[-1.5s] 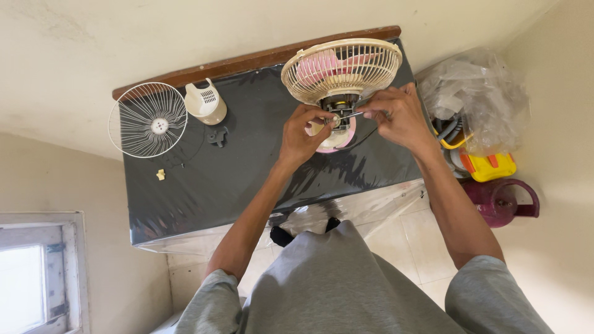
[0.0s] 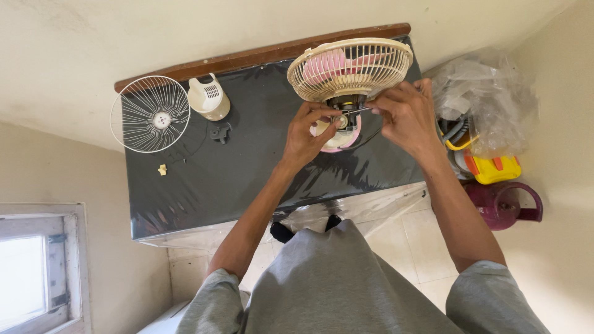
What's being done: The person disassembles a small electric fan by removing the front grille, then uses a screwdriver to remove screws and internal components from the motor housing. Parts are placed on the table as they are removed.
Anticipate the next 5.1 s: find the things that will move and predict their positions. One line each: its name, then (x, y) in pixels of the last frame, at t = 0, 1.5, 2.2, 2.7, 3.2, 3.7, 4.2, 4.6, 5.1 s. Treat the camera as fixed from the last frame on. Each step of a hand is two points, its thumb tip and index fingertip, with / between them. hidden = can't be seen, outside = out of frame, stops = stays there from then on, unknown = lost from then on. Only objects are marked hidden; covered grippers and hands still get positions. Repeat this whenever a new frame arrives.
purple-handled screwdriver: (368, 109) (369, 112) (370, 112) (387, 111) (346, 123) (277, 130) (238, 130) (229, 119) (220, 113)
small round cream gear: (341, 122) (341, 120) (343, 119) (346, 116) (318, 124) (264, 134) (234, 134) (229, 125) (223, 120)
left hand: (339, 126)/(338, 112) (339, 126)/(341, 112) (340, 124)/(343, 112) (342, 121)/(343, 108) (311, 129)/(307, 113) (253, 140)/(244, 128) (221, 141)/(213, 130) (218, 129)/(211, 121) (211, 121)/(209, 116)
right hand: (383, 108)/(370, 107) (372, 114)/(366, 111) (373, 114)/(366, 109) (378, 113)/(379, 104) (322, 129)/(322, 115) (260, 140)/(259, 127) (228, 136)/(228, 125) (223, 124)/(224, 116) (218, 118)/(217, 112)

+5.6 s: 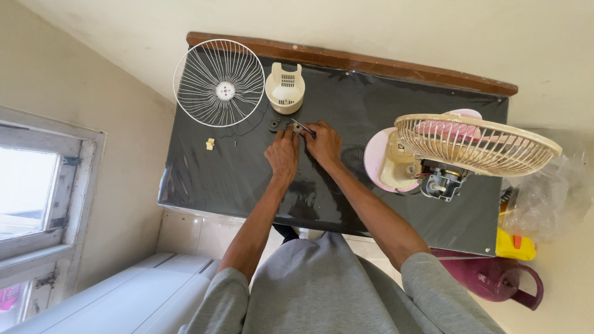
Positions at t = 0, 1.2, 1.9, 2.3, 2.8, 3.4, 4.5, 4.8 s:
purple-handled screwdriver: (305, 129) (376, 187) (483, 247) (497, 243) (486, 242) hidden (490, 234) (489, 231)
small round cream gear: (296, 128) (304, 139) stops
left hand: (296, 133)/(292, 125) (340, 180)/(338, 172) (413, 215)/(416, 205) (453, 226)/(460, 210) (463, 231)/(472, 223) stops
right hand: (303, 131)/(303, 124) (372, 188)/(374, 180) (476, 243)/(484, 232) (498, 249)/(507, 233) (493, 254)/(491, 238) (494, 255)/(495, 248) (505, 245)/(494, 234) (505, 241)/(493, 229)

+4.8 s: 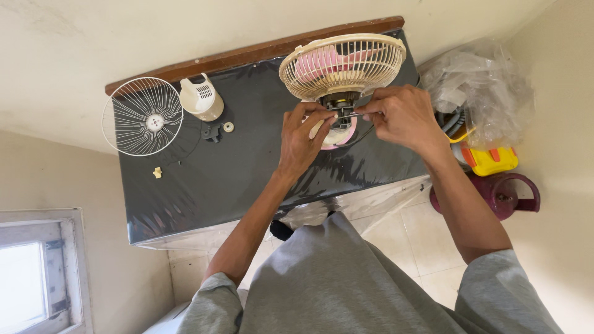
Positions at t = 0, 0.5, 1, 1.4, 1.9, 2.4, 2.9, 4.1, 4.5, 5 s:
purple-handled screwdriver: (358, 114) (351, 114) (360, 114) (369, 116) (367, 116) (362, 118) (362, 117) (304, 129) (271, 132) (256, 138)
white plastic shaft: hidden hidden hidden (337, 114) (336, 114) (337, 114) (338, 113) (265, 129) (247, 142) (244, 144)
left hand: (332, 124)/(333, 112) (334, 123)/(333, 112) (334, 122)/(333, 112) (335, 122)/(334, 111) (333, 121)/(333, 111) (334, 121)/(332, 110) (335, 120)/(333, 109) (253, 138)/(247, 132) (233, 143)/(230, 138) (225, 139)/(226, 138)
right hand: (374, 117)/(359, 111) (373, 120)/(357, 112) (373, 118)/(358, 110) (370, 120)/(360, 112) (367, 119)/(358, 111) (363, 120)/(358, 111) (364, 120)/(359, 111) (294, 129)/(292, 117) (267, 137)/(268, 133) (244, 153)/(244, 142)

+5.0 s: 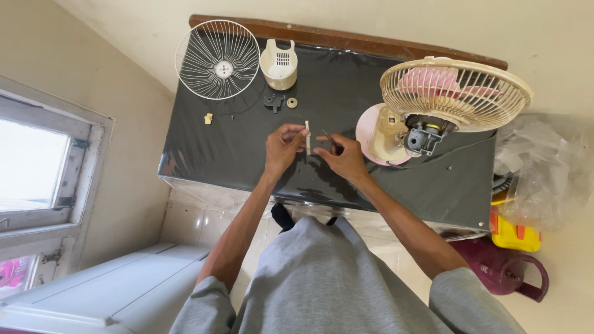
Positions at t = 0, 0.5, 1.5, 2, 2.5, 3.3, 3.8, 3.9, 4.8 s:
purple-handled screwdriver: (333, 142) (324, 118) (311, 101) (312, 101) (328, 115) (399, 175) (455, 189) (466, 182) hidden
white plastic shaft: (307, 137) (307, 119) (301, 110) (300, 109) (302, 116) stops
left hand: (305, 131)/(304, 129) (303, 113)/(305, 108) (295, 102)/(300, 93) (294, 105)/(297, 96) (292, 116)/(293, 110) (354, 153)/(357, 142) (392, 154)/(394, 133) (404, 150)/(404, 123) (448, 127)/(445, 76)
right hand: (316, 152)/(319, 140) (309, 119)/(310, 112) (303, 105)/(306, 101) (303, 104)/(306, 100) (322, 119)/(323, 117) (396, 184)/(402, 157) (446, 189)/(457, 168) (457, 181)/(468, 162) (486, 141)/(557, 122)

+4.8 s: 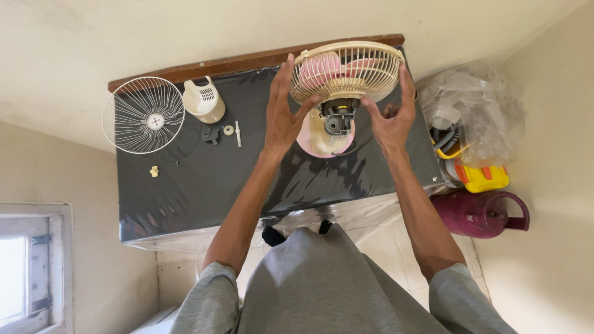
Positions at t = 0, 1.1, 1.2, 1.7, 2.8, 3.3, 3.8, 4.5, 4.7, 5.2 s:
pink and cream table fan: (342, 93) (337, 77) (337, 77) (332, 79) (337, 76) stops
left hand: (321, 99)/(290, 57) (317, 75)/(283, 38) (316, 74)/(282, 38) (311, 67)/(276, 32) (314, 71)/(282, 39) (316, 70)/(283, 39) (316, 75)/(290, 39) (311, 79)/(285, 47) (312, 83)/(291, 52) (321, 94)/(303, 61)
right hand: (362, 100)/(403, 65) (360, 72)/(393, 38) (359, 71)/(392, 38) (355, 68)/(387, 36) (364, 66)/(391, 34) (367, 66)/(396, 35) (364, 68)/(393, 39) (370, 72)/(399, 45) (371, 81)/(398, 56) (368, 95)/(392, 71)

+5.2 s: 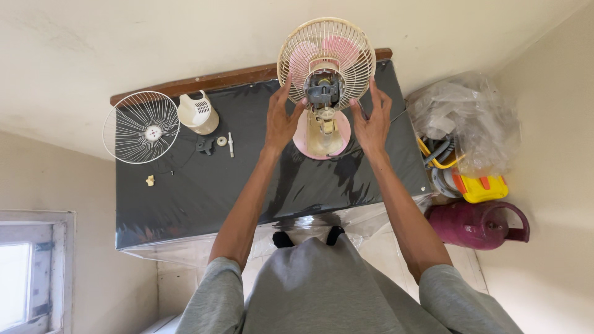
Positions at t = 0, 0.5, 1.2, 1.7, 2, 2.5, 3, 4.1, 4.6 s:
purple-handled screwdriver: hidden hidden (335, 163) (327, 173) (325, 175) (334, 170) stops
left hand: (307, 101)/(289, 72) (305, 117)/(290, 92) (308, 124)/(296, 104) (301, 138)/(293, 121) (294, 160)/(286, 145) (298, 151)/(296, 142) (325, 135)/(316, 119) (324, 133)/(317, 122) (322, 134)/(318, 126)
right hand: (351, 101)/(372, 79) (340, 144)/(357, 128) (336, 168)/(339, 156) (335, 177)/(331, 170) (334, 179)/(324, 170) (336, 161)/(332, 153) (334, 128)/(331, 124) stops

